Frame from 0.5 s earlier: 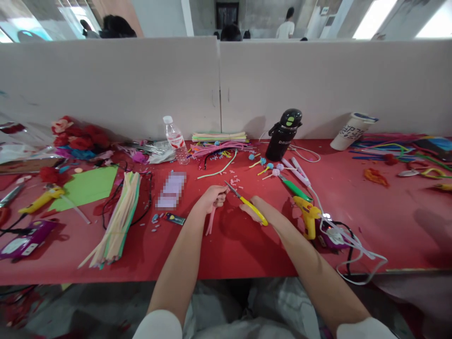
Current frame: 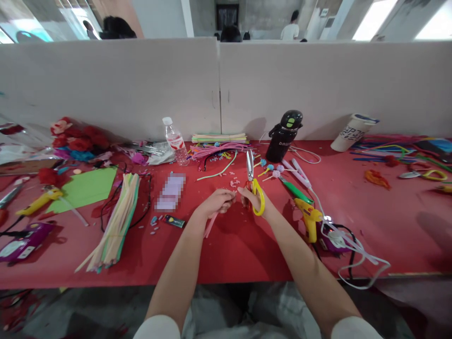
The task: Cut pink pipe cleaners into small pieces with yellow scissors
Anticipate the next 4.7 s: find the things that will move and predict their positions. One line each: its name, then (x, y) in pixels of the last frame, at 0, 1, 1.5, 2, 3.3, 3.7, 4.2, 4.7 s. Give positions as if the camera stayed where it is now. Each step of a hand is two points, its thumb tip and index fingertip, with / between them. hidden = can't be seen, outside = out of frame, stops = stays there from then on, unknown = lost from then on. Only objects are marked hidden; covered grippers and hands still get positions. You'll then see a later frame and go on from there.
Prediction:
yellow-handled scissors: (254, 184) (251, 199) (241, 207) (241, 206) (243, 208) (243, 209) (245, 186) (250, 189)
pink pipe cleaners: (215, 214) (208, 198) (210, 203) (212, 207) (213, 212) (212, 212) (217, 215) (218, 214)
left hand: (236, 196)/(233, 201) (219, 180)/(217, 188) (222, 184)/(223, 191) (227, 187)/(225, 195) (228, 192)/(224, 196) (227, 191)/(225, 196) (236, 203)/(235, 205) (239, 203)/(237, 211)
right hand: (238, 189)/(245, 202) (243, 205)/(254, 211) (235, 213)/(247, 217) (236, 213)/(251, 222) (235, 213)/(250, 223) (235, 213)/(249, 223) (232, 194)/(238, 203) (235, 199)/(240, 204)

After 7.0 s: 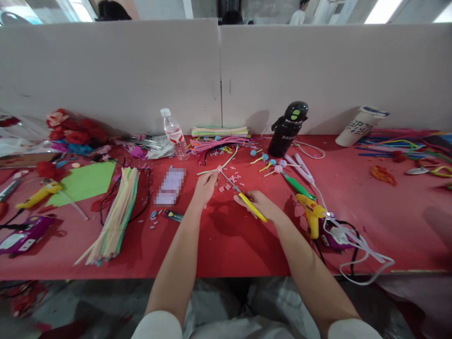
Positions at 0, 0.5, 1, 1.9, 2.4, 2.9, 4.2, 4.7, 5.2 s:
yellow-handled scissors: (242, 196) (246, 199) (245, 202) (243, 202) (248, 186) (251, 182) (246, 196) (243, 196) (243, 199)
pink pipe cleaners: (212, 184) (212, 195) (213, 199) (212, 201) (213, 202) (219, 206) (211, 180) (214, 185) (214, 184)
left hand: (218, 172)/(219, 181) (224, 179)/(222, 187) (227, 185)/(223, 190) (226, 186)/(223, 190) (231, 186)/(229, 194) (239, 196)/(238, 204) (217, 173)/(220, 179) (223, 177)/(223, 186) (224, 176)/(225, 185)
right hand: (239, 203)/(248, 207) (240, 207)/(253, 218) (235, 206)/(253, 220) (233, 206)/(251, 218) (236, 190)/(243, 205) (238, 192)/(243, 195) (240, 202)/(251, 203) (239, 203)/(251, 205) (237, 204)/(249, 213)

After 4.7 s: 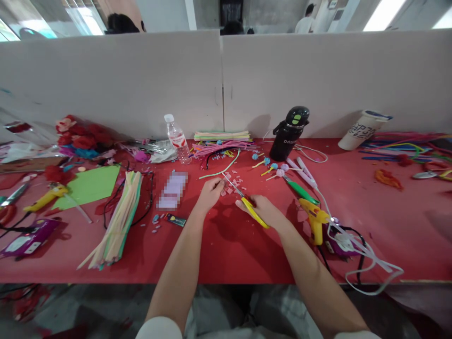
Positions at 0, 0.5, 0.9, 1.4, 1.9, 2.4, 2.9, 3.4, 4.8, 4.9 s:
yellow-handled scissors: (245, 201) (244, 203) (244, 204) (245, 203) (245, 204) (248, 200) (254, 189) (255, 188) (244, 205) (244, 204)
pink pipe cleaners: (215, 189) (216, 188) (216, 190) (216, 200) (216, 201) (214, 203) (223, 212) (224, 190) (218, 189) (218, 189)
left hand: (225, 181)/(225, 190) (226, 181)/(227, 189) (226, 183)/(227, 192) (229, 186)/(229, 192) (229, 186)/(228, 192) (228, 186)/(228, 194) (241, 208)/(242, 213) (231, 187)/(230, 195) (226, 184)/(227, 192) (226, 185)/(227, 192)
right hand: (240, 207)/(253, 210) (239, 209)/(251, 218) (238, 209)/(252, 222) (235, 206)/(250, 221) (235, 204)/(248, 220) (238, 200)/(248, 214) (239, 198)/(245, 203) (242, 195)/(250, 202) (240, 210)/(254, 222) (239, 210)/(254, 222)

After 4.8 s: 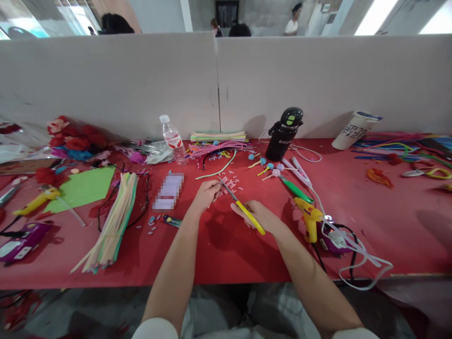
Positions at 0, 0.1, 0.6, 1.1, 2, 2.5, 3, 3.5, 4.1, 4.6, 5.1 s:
yellow-handled scissors: (240, 205) (240, 205) (237, 204) (236, 203) (244, 198) (249, 192) (256, 186) (238, 203) (238, 205) (241, 206) (240, 208)
pink pipe cleaners: (214, 189) (214, 190) (211, 199) (210, 201) (211, 200) (224, 213) (227, 193) (208, 179) (212, 185) (218, 194) (218, 195)
left hand: (222, 185)/(223, 192) (222, 185)/(223, 193) (222, 188)/(221, 191) (221, 187)/(219, 191) (223, 188)/(223, 194) (235, 213)/(237, 217) (232, 192)/(230, 201) (213, 177)/(214, 185) (219, 182)/(218, 190) (224, 189)/(223, 194) (225, 188)/(221, 194)
right hand: (236, 211)/(250, 222) (235, 211)/(250, 222) (230, 208)/(245, 218) (228, 207)/(245, 217) (235, 197)/(245, 213) (235, 203)/(242, 205) (241, 192)/(250, 199) (235, 211)/(247, 214) (233, 210)/(244, 217) (233, 210)/(249, 228) (231, 212)/(247, 224)

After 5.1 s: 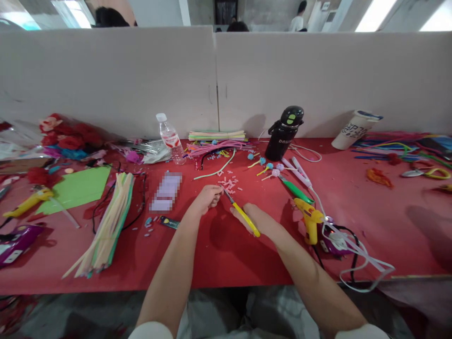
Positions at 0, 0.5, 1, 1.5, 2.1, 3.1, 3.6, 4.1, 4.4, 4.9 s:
yellow-handled scissors: (239, 210) (251, 192) (249, 193) (259, 188) (242, 202) (240, 205) (238, 202) stops
pink pipe cleaners: (218, 196) (229, 200) (231, 207) (235, 202) (210, 177) (214, 184) (213, 189) stops
left hand: (224, 189)/(221, 195) (236, 202)/(234, 208) (237, 212)/(238, 217) (236, 205)/(232, 213) (212, 178)/(212, 186) (219, 184)/(218, 192) (219, 186)/(216, 192) stops
right hand: (230, 214)/(247, 226) (235, 198)/(245, 209) (235, 204)/(242, 208) (242, 197)/(249, 198) (236, 210)/(248, 215) (235, 211)/(247, 217) (230, 205)/(245, 216) (227, 204)/(242, 214) stops

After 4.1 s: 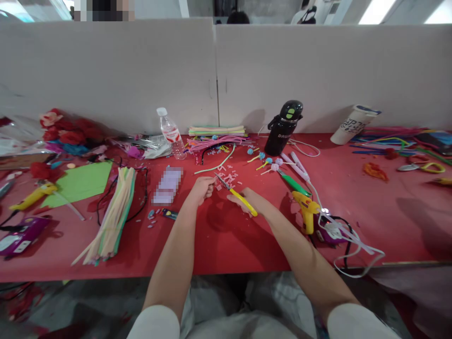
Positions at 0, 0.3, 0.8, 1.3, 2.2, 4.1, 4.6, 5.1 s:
yellow-handled scissors: (235, 194) (236, 194) (235, 196) (247, 188) (259, 177) (239, 195) stops
pink pipe cleaners: (213, 182) (213, 181) (213, 182) (215, 178) (241, 190) (211, 174) (214, 177) (217, 180)
left hand: (217, 180)/(214, 185) (217, 179)/(213, 185) (216, 179)/(212, 185) (218, 176)/(215, 184) (242, 192)/(240, 201) (217, 172)/(215, 182) unknown
right hand: (227, 196)/(241, 206) (227, 197)/(241, 207) (225, 198)/(241, 207) (238, 188)/(245, 203) (243, 187)/(252, 188) (233, 203)/(246, 206) (234, 203)/(247, 205) (235, 203)/(248, 212)

